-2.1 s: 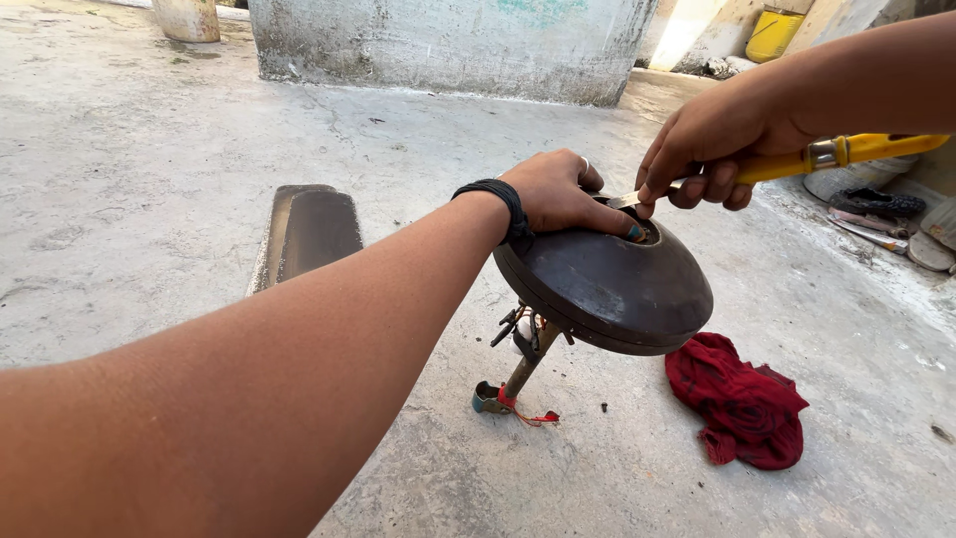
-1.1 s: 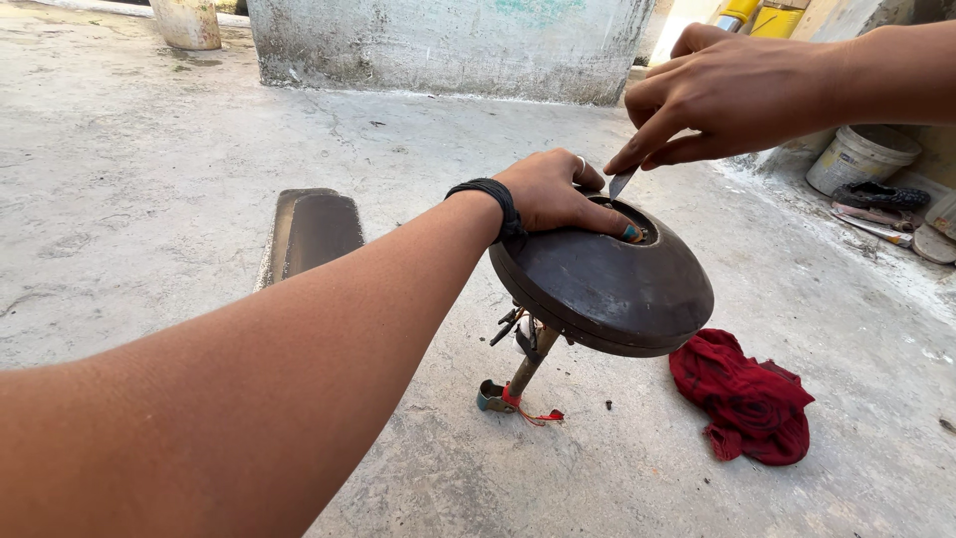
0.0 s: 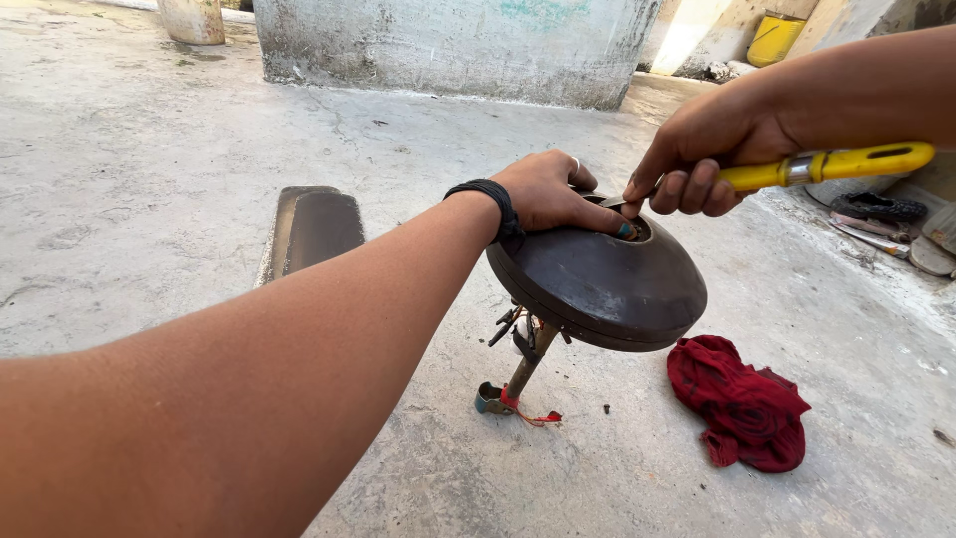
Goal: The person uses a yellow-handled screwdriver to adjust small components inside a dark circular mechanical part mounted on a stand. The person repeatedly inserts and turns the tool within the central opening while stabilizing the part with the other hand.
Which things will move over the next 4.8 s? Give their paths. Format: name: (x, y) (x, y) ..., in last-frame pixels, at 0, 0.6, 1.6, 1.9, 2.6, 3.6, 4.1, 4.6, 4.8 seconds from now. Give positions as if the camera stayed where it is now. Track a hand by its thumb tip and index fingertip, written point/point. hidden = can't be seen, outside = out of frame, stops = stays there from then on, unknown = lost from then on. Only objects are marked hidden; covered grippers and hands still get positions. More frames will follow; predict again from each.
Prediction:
yellow-handled knife: (754, 176) (707, 94) (683, 105) (704, 116) (762, 121) (675, 100) (682, 104) (724, 131) (738, 115)
right hand: (624, 191)/(621, 206) (646, 192)/(608, 183) (653, 196)/(592, 193) (643, 199)/(610, 196) (637, 167)/(646, 177) (656, 201)/(595, 198) (644, 199)/(597, 194) (642, 210)/(619, 207) (637, 172)/(616, 166)

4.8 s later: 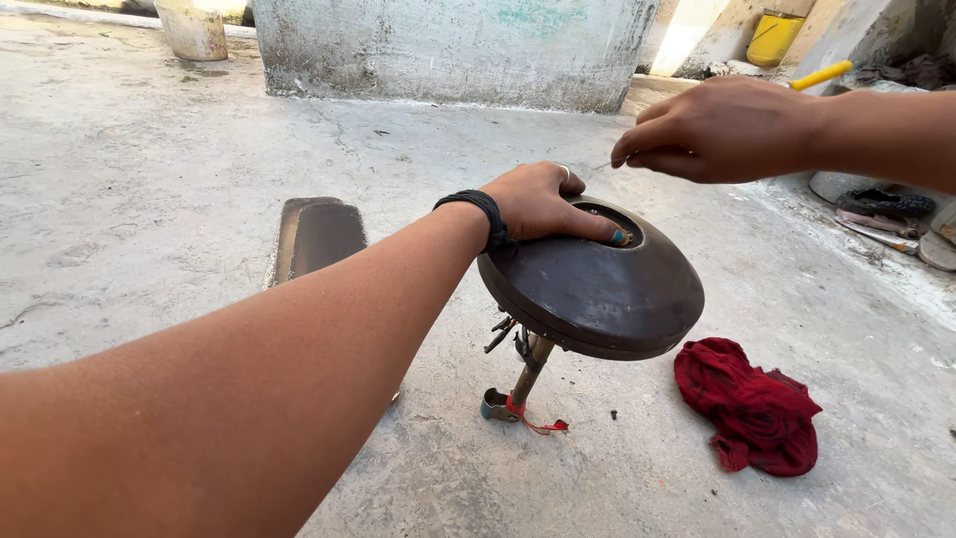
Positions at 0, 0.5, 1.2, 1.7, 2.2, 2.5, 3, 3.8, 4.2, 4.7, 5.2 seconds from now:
yellow-handled knife: (732, 111) (766, 140) (747, 128) (739, 118) (790, 187) (721, 104) (695, 113) (761, 157) (725, 107) (712, 114) (782, 172)
right hand: (631, 172)/(610, 165) (676, 191)/(659, 191) (655, 215)/(633, 206) (655, 207)/(636, 201) (648, 195)/(642, 209) (670, 199)/(638, 192) (671, 211)/(620, 209) (644, 216)/(666, 231) (670, 187)/(645, 183) (669, 211)/(632, 204) (659, 223)/(652, 224)

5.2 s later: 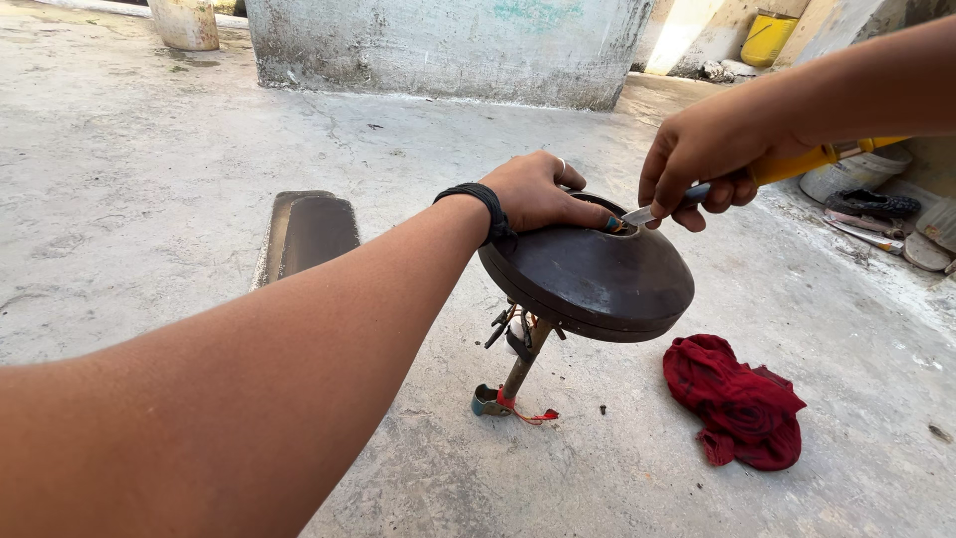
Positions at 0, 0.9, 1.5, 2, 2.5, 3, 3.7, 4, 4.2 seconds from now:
yellow-handled knife: (774, 169) (719, 128) (734, 120) (722, 114) (719, 173) (773, 190) (778, 85) (703, 117) (700, 113)
right hand: (654, 219)/(647, 220) (661, 216)/(628, 204) (670, 210)/(638, 198) (665, 210)/(628, 205) (656, 221)/(659, 225) (633, 212)/(637, 226) (682, 166)/(684, 159) (657, 211)/(628, 209) (668, 216)/(634, 215)

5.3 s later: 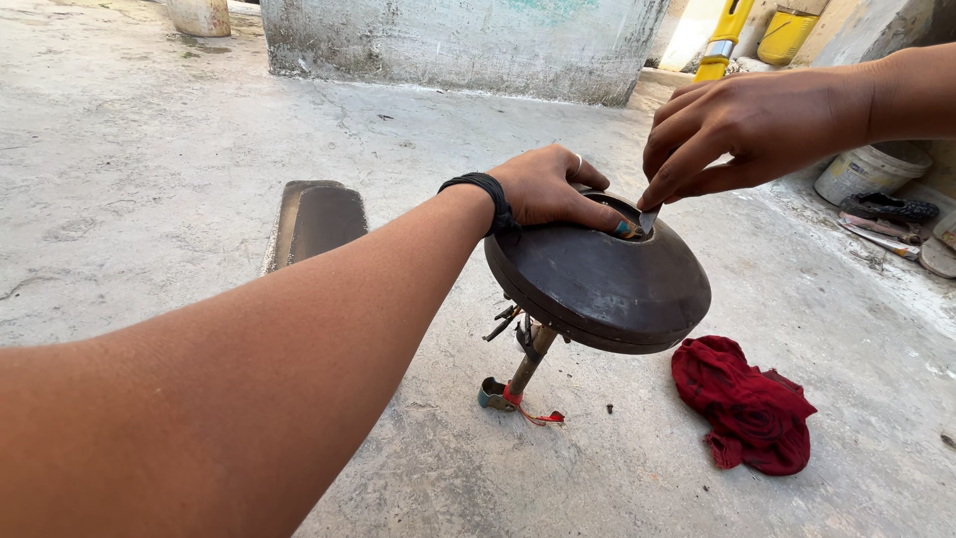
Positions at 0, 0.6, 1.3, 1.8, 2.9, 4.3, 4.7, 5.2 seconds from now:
yellow-handled knife: (698, 97) (691, 101) (711, 132) (725, 170) (756, 163) (695, 343) (666, 458) (666, 458)
dark round ceiling fan motor with rod: (599, 275) (601, 275) (598, 280) (596, 268) (597, 261) (601, 244) (594, 248) (592, 245)
small dark screw: (609, 408) (609, 408) (609, 408) (609, 408) (609, 408) (609, 408) (609, 408) (604, 294)
left hand: (619, 227)/(596, 185) (621, 226)/(595, 185) (616, 233)/(596, 187) (626, 233)/(581, 185) (637, 242)/(560, 205) (639, 223)/(562, 204) (624, 219)/(553, 208) (617, 216)/(548, 210)
right hand: (685, 209)/(637, 214) (682, 206)/(637, 214) (678, 222)/(635, 219) (661, 214)/(658, 221) (639, 192)/(640, 207) (673, 284)/(667, 297) (652, 395)/(648, 380) (618, 395)/(622, 394)

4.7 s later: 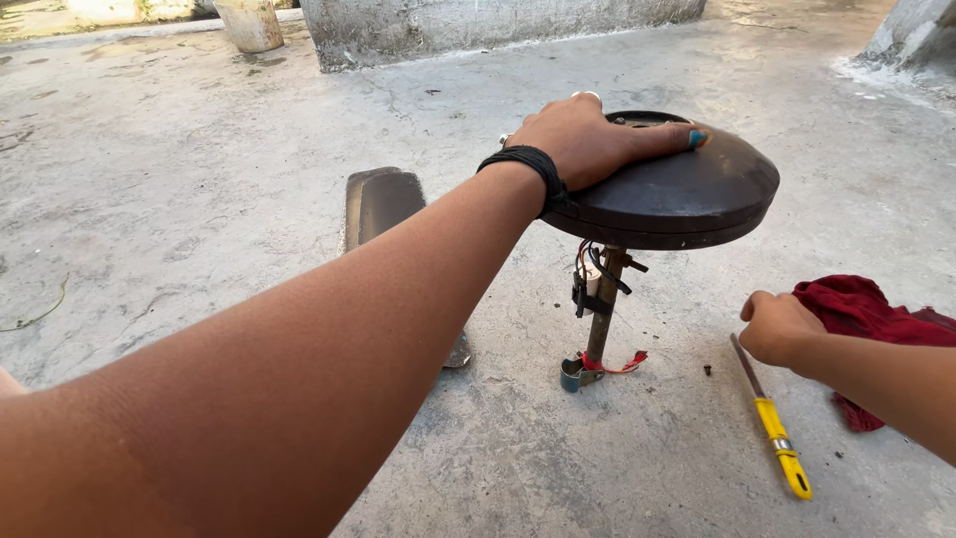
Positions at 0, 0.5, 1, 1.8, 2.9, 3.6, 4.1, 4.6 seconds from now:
dark round ceiling fan motor with rod: (657, 182) (654, 180) (649, 176) (650, 176) (650, 176) (645, 171) stops
small dark screw: (708, 369) (676, 234) (644, 96) (635, 115) hidden hidden hidden hidden
right hand: (749, 337)/(743, 321) (708, 342)/(713, 339) (655, 87)/(636, 83) (652, 112)/(642, 109) (635, 109)/(640, 108) (639, 102)/(624, 101) (632, 101)/(629, 97) (642, 103)/(639, 105)

